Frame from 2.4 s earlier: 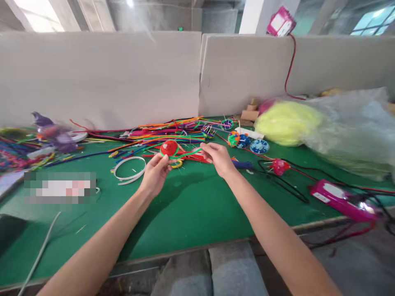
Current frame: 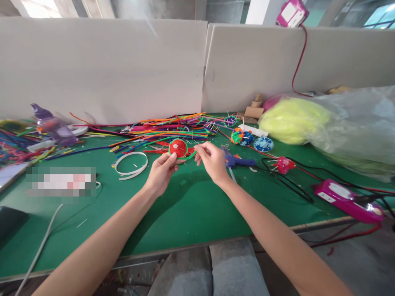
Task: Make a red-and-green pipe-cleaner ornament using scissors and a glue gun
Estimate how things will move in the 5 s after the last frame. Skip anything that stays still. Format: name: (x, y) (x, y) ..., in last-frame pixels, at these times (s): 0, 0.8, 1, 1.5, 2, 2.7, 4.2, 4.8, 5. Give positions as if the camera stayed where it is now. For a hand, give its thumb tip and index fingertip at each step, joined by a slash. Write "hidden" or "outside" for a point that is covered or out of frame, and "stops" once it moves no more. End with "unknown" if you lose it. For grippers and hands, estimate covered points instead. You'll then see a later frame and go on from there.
red woven pipe-cleaner ornament with white spokes: (178, 148) (169, 145) (167, 144) (165, 143) (175, 146) (175, 147) (179, 150) (178, 149) (184, 154)
green pipe cleaner: (188, 157) (179, 154) (178, 156) (176, 157) (185, 156) (184, 156) (186, 156) (184, 157) (189, 160)
left hand: (178, 154)/(179, 156) (170, 150)/(167, 154) (168, 149)/(166, 153) (167, 147)/(166, 151) (174, 152)/(172, 156) (174, 151)/(172, 155) (180, 156)/(184, 157) (179, 155)/(182, 157) (183, 160)/(186, 162)
right hand: (195, 145)/(197, 155) (190, 153)/(194, 160) (188, 156)/(192, 162) (185, 158)/(188, 163) (195, 151)/(199, 155) (193, 149)/(192, 154) (189, 152)/(191, 160) (190, 152)/(193, 162) (191, 155)/(195, 163)

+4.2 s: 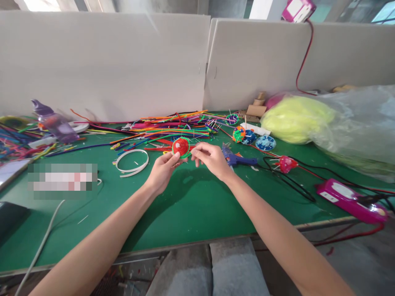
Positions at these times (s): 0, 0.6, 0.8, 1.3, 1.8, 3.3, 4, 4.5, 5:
red woven pipe-cleaner ornament with white spokes: (180, 147) (179, 147) (186, 151) (187, 153) (186, 151) (172, 144) (178, 147) (176, 149) (178, 151)
green pipe cleaner: (187, 154) (186, 154) (191, 158) (192, 158) (192, 157) (181, 149) (186, 151) (184, 154) (185, 156)
left hand: (181, 153)/(185, 155) (180, 153)/(183, 155) (184, 158)/(187, 160) (186, 160)/(190, 161) (186, 158)/(189, 164) (175, 150)/(175, 158) (185, 156)/(184, 157) stops
right hand: (190, 150)/(193, 158) (191, 150)/(194, 160) (192, 152)/(196, 160) (192, 152)/(195, 157) (190, 153)/(192, 163) (193, 152)/(190, 146) (188, 153)/(188, 156) (188, 157)/(186, 157) (188, 158)/(186, 158)

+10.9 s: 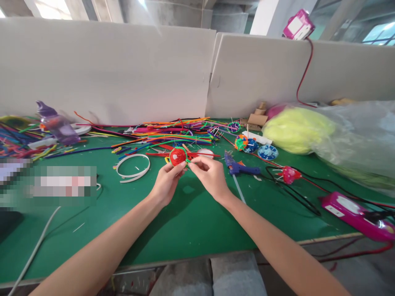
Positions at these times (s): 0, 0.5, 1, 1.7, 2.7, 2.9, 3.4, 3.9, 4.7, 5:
green pipe cleaner: (186, 160) (189, 160) (190, 161) (188, 158) (188, 158) (188, 157) (184, 152) (187, 154) (189, 156) (191, 157)
left hand: (187, 163)/(186, 164) (188, 164)/(188, 165) (189, 165)/(190, 167) (188, 164)/(188, 166) (187, 164)/(189, 166) (191, 167)/(191, 169) stops

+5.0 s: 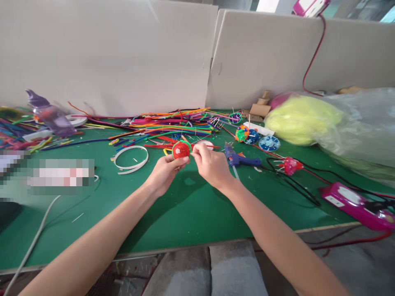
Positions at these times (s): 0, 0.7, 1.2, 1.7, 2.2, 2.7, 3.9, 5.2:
green pipe cleaner: (189, 147) (189, 149) (187, 148) (183, 142) (184, 143) (187, 145) (188, 141) (182, 155)
left hand: (189, 158)/(188, 158) (191, 161)/(189, 157) (189, 159)/(187, 158) (189, 158)/(187, 154) (191, 159)/(188, 157) (193, 163)/(190, 161) (181, 151)/(172, 145) (187, 158)/(186, 156)

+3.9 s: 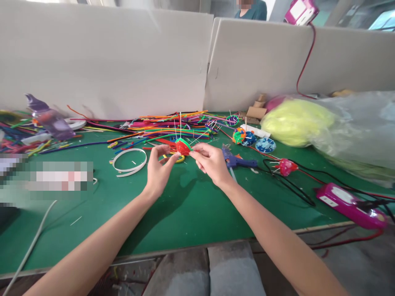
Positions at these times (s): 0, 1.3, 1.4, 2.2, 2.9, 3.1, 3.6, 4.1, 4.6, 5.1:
red woven pipe-cleaner ornament with white spokes: (182, 148) (182, 157) (183, 157) (183, 158) (181, 156) (182, 156) (181, 157) (181, 158) stops
green pipe cleaner: (186, 144) (180, 158) (181, 158) (185, 155) (181, 159) (182, 160) (182, 161) (182, 161) stops
left hand: (179, 153)/(171, 148) (185, 161)/(184, 159) (186, 161)/(184, 159) (185, 161)/(184, 160) (186, 161)/(184, 159) (187, 162)/(185, 160) (187, 163)/(186, 161) stops
right hand: (190, 151)/(192, 152) (187, 157)/(186, 161) (188, 157)/(186, 160) (189, 156)/(186, 156) (189, 158)/(185, 160) (189, 158)/(187, 162) stops

